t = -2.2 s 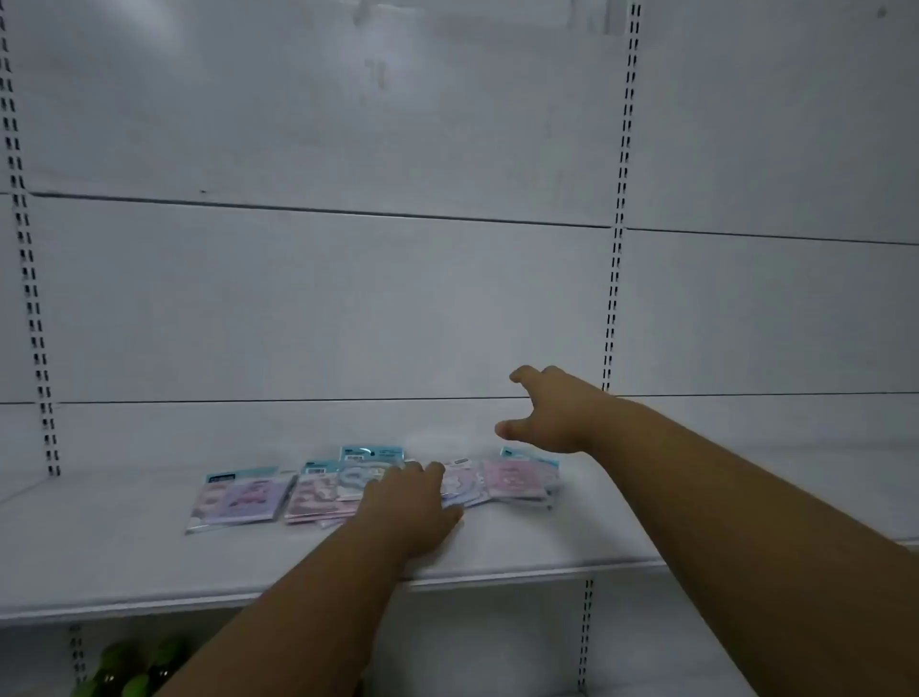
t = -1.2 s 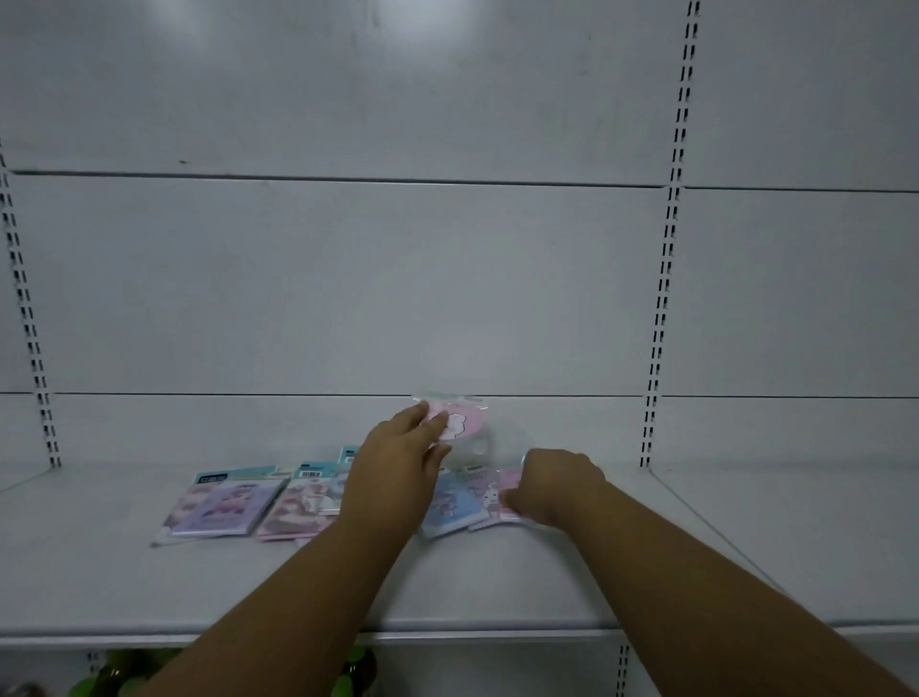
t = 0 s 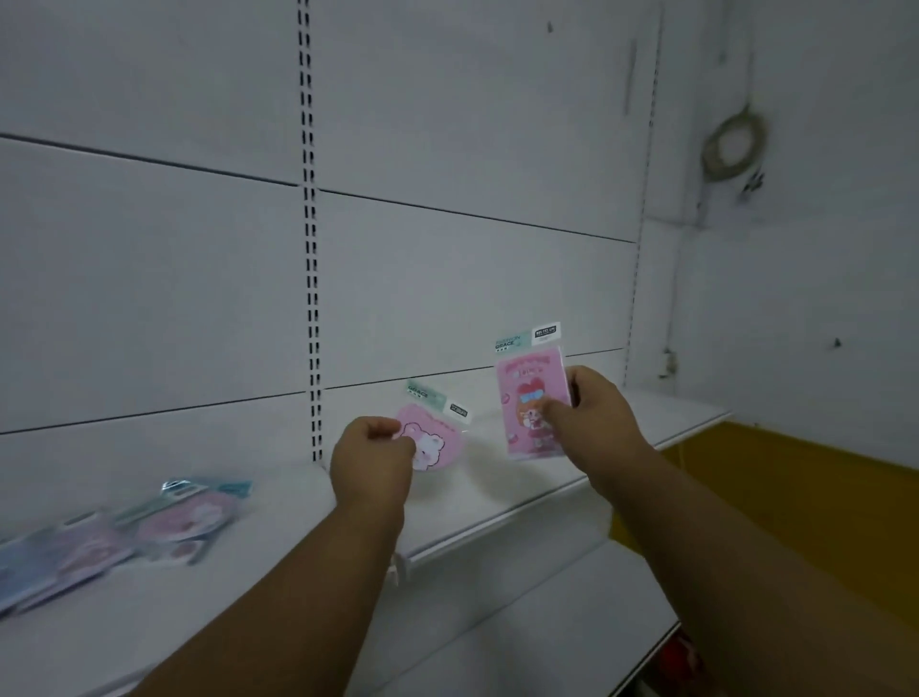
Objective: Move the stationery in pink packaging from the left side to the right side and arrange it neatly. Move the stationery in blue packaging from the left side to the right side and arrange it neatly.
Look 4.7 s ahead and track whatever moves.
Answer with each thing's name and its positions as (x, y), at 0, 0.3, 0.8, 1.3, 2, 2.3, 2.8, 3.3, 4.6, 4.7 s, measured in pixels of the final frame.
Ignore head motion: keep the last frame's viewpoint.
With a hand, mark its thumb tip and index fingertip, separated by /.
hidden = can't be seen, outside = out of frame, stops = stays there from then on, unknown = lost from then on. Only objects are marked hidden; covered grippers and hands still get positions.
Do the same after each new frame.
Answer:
pink heart-shaped memo pack: (428, 434) (457, 430) (438, 453) (440, 457) stops
pink cartoon girl notepad: (533, 397) (561, 392) (533, 397) (540, 427) hidden hidden hidden hidden hidden hidden
blue-grey mermaid memo pack: outside outside outside outside outside outside outside outside (381, 415) (425, 405)
blue cartoon girl notepad: (26, 569) (26, 569) (26, 569) (26, 569) (26, 569) (26, 569) (26, 569) outside (474, 382) (513, 375)
left hand: (405, 446)/(401, 424) (441, 433)/(441, 425) (430, 452)/(423, 460) (480, 434)/(467, 428) (389, 476)/(367, 469) (137, 579)/(94, 569) outside outside (360, 422)/(352, 417) (409, 414)/(402, 408)
right hand: (538, 392)/(541, 386) (561, 390)/(560, 388) (532, 397)/(532, 396) (531, 425)/(540, 417) (410, 401)/(402, 366) (168, 435)/(186, 389) outside/(0, 435) outside (492, 368)/(485, 354) (530, 364)/(522, 352)

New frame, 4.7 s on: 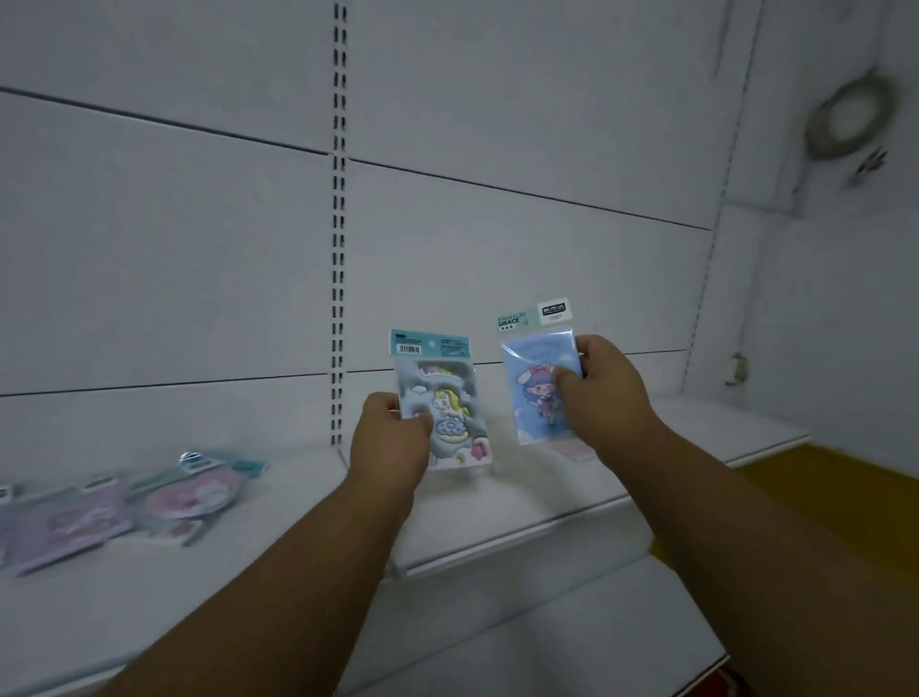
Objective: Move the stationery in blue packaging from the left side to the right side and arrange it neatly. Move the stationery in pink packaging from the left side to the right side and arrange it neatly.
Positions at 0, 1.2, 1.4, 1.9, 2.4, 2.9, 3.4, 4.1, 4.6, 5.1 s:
blue-grey mermaid memo pack: (441, 402) (567, 378) (610, 389) (627, 425) stops
blue cartoon girl notepad: (541, 378) (558, 436) stops
lilac cat notepad: (72, 523) (72, 523) (72, 523) (72, 523) (72, 523) (72, 523) (72, 523) (99, 505) (74, 475) (86, 441)
pink heart-shaped memo pack: (191, 493) (191, 493) (191, 493) (191, 493) (191, 493) (191, 493) (191, 493) (174, 496) (167, 509) (222, 397)
left hand: (421, 411)/(414, 404) (568, 383)/(559, 381) (612, 394)/(593, 398) (611, 411)/(591, 402) (611, 416)/(592, 404) (357, 500)/(321, 478) (35, 562)/outside (94, 510)/(81, 504) (39, 456)/(40, 497) (83, 461)/(27, 416)
right hand: (563, 366)/(556, 351) (592, 359)/(583, 375) (619, 368)/(620, 375) (627, 406)/(643, 404) (607, 385)/(605, 370) (353, 417)/(351, 379) (82, 432)/(104, 392) (180, 486)/(214, 460) (157, 516)/(203, 486) (243, 390)/(246, 377)

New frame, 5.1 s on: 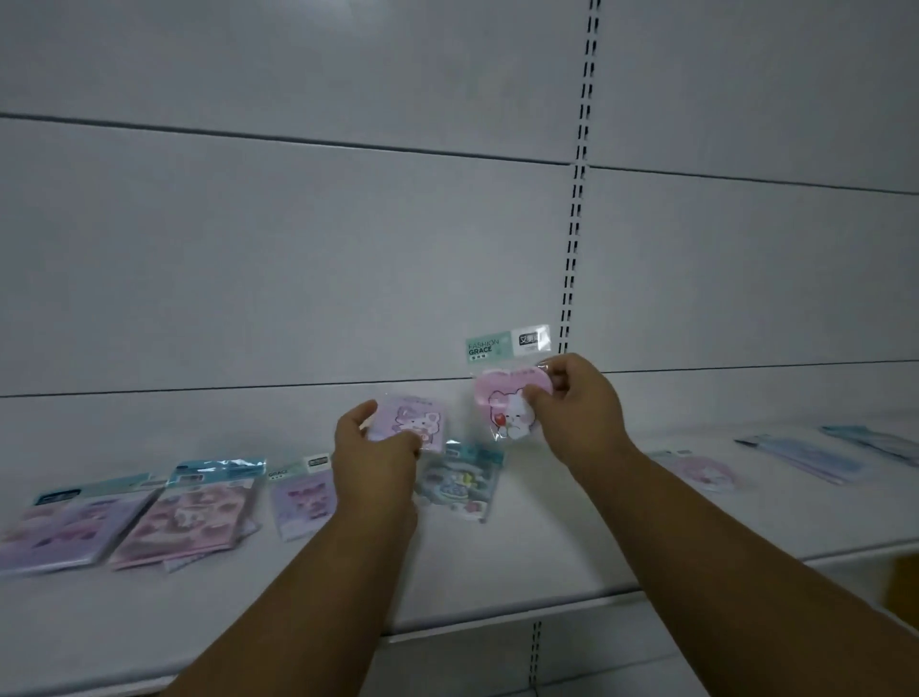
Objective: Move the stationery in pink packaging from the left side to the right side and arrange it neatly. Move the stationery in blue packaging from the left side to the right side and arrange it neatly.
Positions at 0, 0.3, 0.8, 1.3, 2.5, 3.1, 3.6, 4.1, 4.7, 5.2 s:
lilac cat notepad: (409, 424) (555, 399) (690, 395) (743, 399) (862, 432) hidden hidden hidden hidden (782, 449)
pink heart-shaped memo pack: (513, 394) (647, 385) (694, 459) (691, 468) stops
purple cartoon girl notepad: (304, 499) (304, 499) (304, 499) (304, 499) (304, 499) (304, 499) (304, 499) (326, 474) (349, 474) (410, 432)
blue-grey mermaid memo pack: (462, 479) (462, 479) (462, 479) (462, 479) (462, 479) (462, 479) (462, 479) (416, 496) (438, 475) (499, 418)
left hand: (413, 441)/(377, 401) (535, 431)/(524, 411) (646, 429)/(639, 408) (706, 432)/(696, 411) (819, 450)/(797, 439) (708, 433)/(692, 422) (469, 483)/(447, 466) (339, 483)/(313, 479) (350, 496)/(321, 457) (383, 451)/(390, 416)
right hand: (529, 388)/(535, 376) (667, 381)/(670, 369) (709, 444)/(721, 449) (729, 373)/(724, 397) (773, 408)/(782, 416) (724, 379)/(716, 359) (505, 409)/(498, 383) (409, 465)/(441, 455) (409, 492)/(446, 417) (516, 401)/(519, 345)

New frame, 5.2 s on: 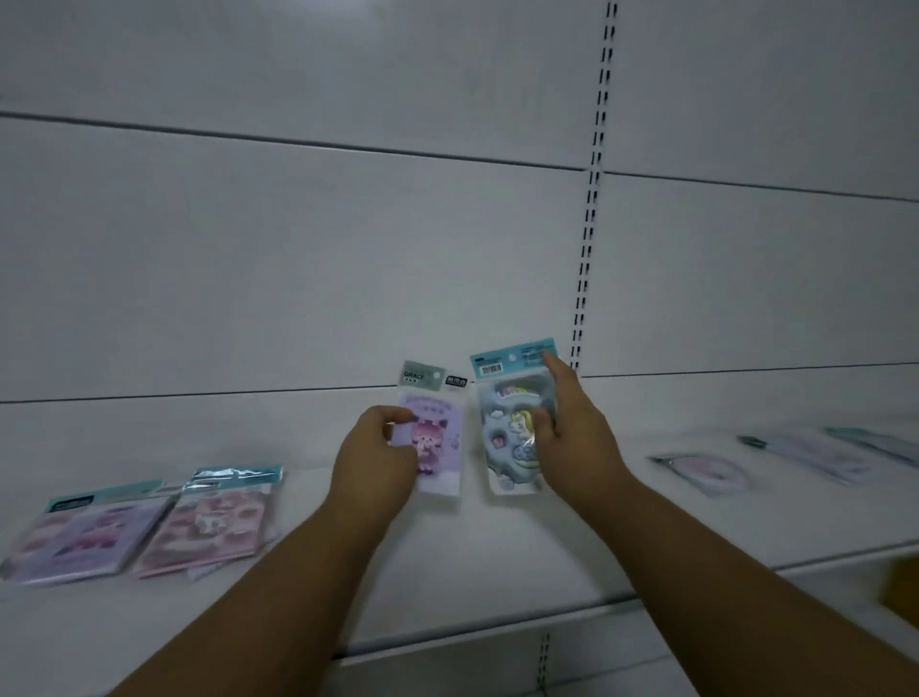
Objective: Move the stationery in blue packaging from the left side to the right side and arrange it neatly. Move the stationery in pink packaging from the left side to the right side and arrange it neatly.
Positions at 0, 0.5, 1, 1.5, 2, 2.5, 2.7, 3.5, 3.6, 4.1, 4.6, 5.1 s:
purple cartoon girl notepad: (429, 435) (723, 429) (850, 437) (810, 452) stops
blue-grey mermaid memo pack: (518, 421) (823, 402) outside (908, 389) (897, 433) (888, 457) stops
purple cartoon girl notepad: (98, 537) (98, 537) (98, 537) (98, 537) (98, 537) (98, 537) (98, 537) (98, 537) (98, 537) (125, 522) (147, 529) (275, 447)
pink unicorn memo pack: (213, 523) (213, 523) (213, 523) (213, 523) (213, 523) (213, 523) (213, 523) (213, 523) (213, 523) (213, 530) (212, 493) (319, 377)
left hand: (405, 455)/(411, 420) (714, 444)/(712, 415) (857, 433)/(835, 420) (827, 388)/(812, 404) (832, 407)/(824, 410) (827, 411)/(819, 405) (829, 399)/(816, 397) (404, 628)/(370, 600) (341, 605)/(307, 582) (121, 542)/(94, 531) (108, 540)/(65, 511) (236, 461)/(226, 446)
right hand: (538, 405)/(541, 349) (851, 394)/(860, 336) outside outside (902, 414)/outside (893, 404)/(886, 388) (882, 362)/(873, 341) (370, 484)/(363, 423) (310, 473)/(309, 417) (163, 500)/(217, 470) (191, 491)/(250, 449) (337, 372)/(339, 371)

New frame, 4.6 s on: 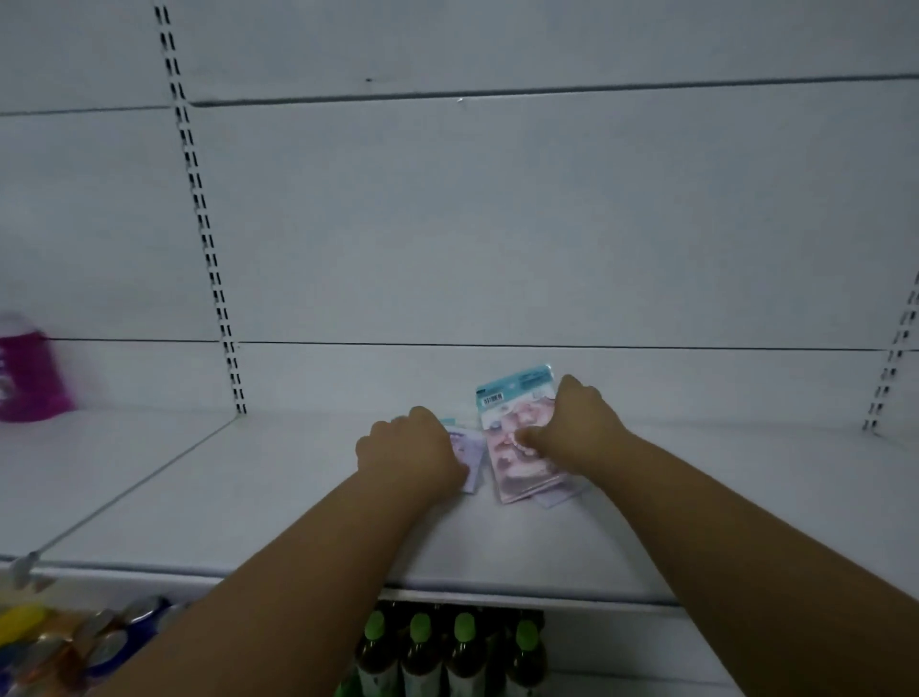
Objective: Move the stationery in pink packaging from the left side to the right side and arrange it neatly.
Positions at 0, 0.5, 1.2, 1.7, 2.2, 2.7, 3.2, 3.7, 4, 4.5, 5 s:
purple cartoon girl notepad: (464, 458) (596, 398) outside outside outside outside stops
pink unicorn memo pack: (523, 435) (699, 330) outside outside outside outside outside outside stops
left hand: (458, 463)/(425, 435) (578, 409)/(572, 394) outside outside outside outside outside outside outside (749, 623)/(694, 600) (480, 465)/(449, 452)
right hand: (515, 431)/(550, 399) (714, 327)/(719, 326) outside outside outside outside outside outside outside (713, 425)/(674, 369) (500, 417)/(500, 385)

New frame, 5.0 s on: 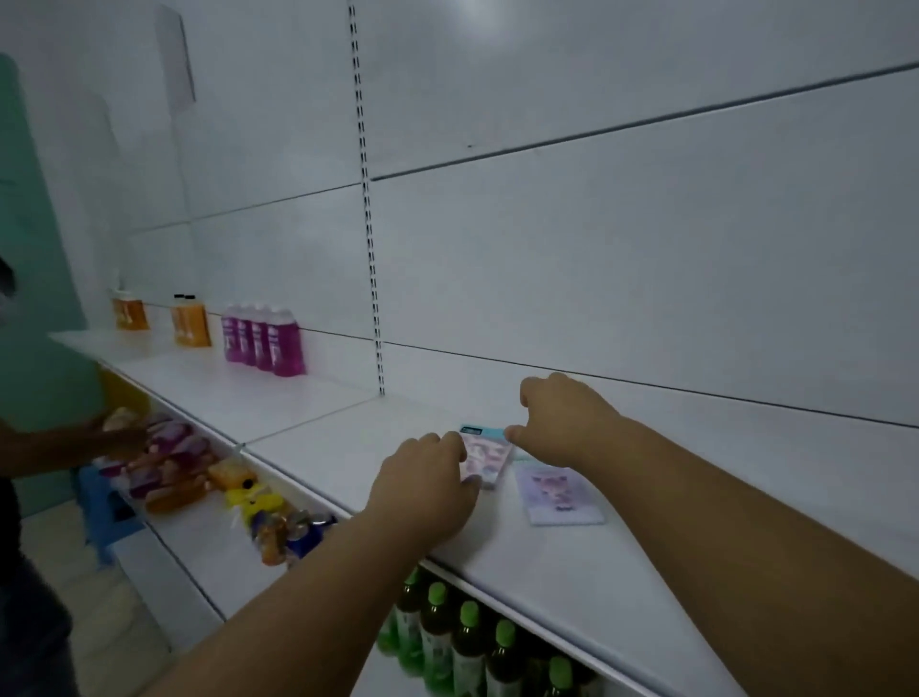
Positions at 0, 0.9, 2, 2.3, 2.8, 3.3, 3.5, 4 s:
pink unicorn memo pack: (482, 456) (515, 449) hidden hidden hidden hidden hidden hidden
purple cartoon girl notepad: (557, 494) (556, 392) hidden hidden hidden hidden hidden hidden
left hand: (476, 465)/(461, 449) (478, 442)/(481, 433) unknown
right hand: (507, 430)/(525, 404) (578, 387)/(581, 395) unknown

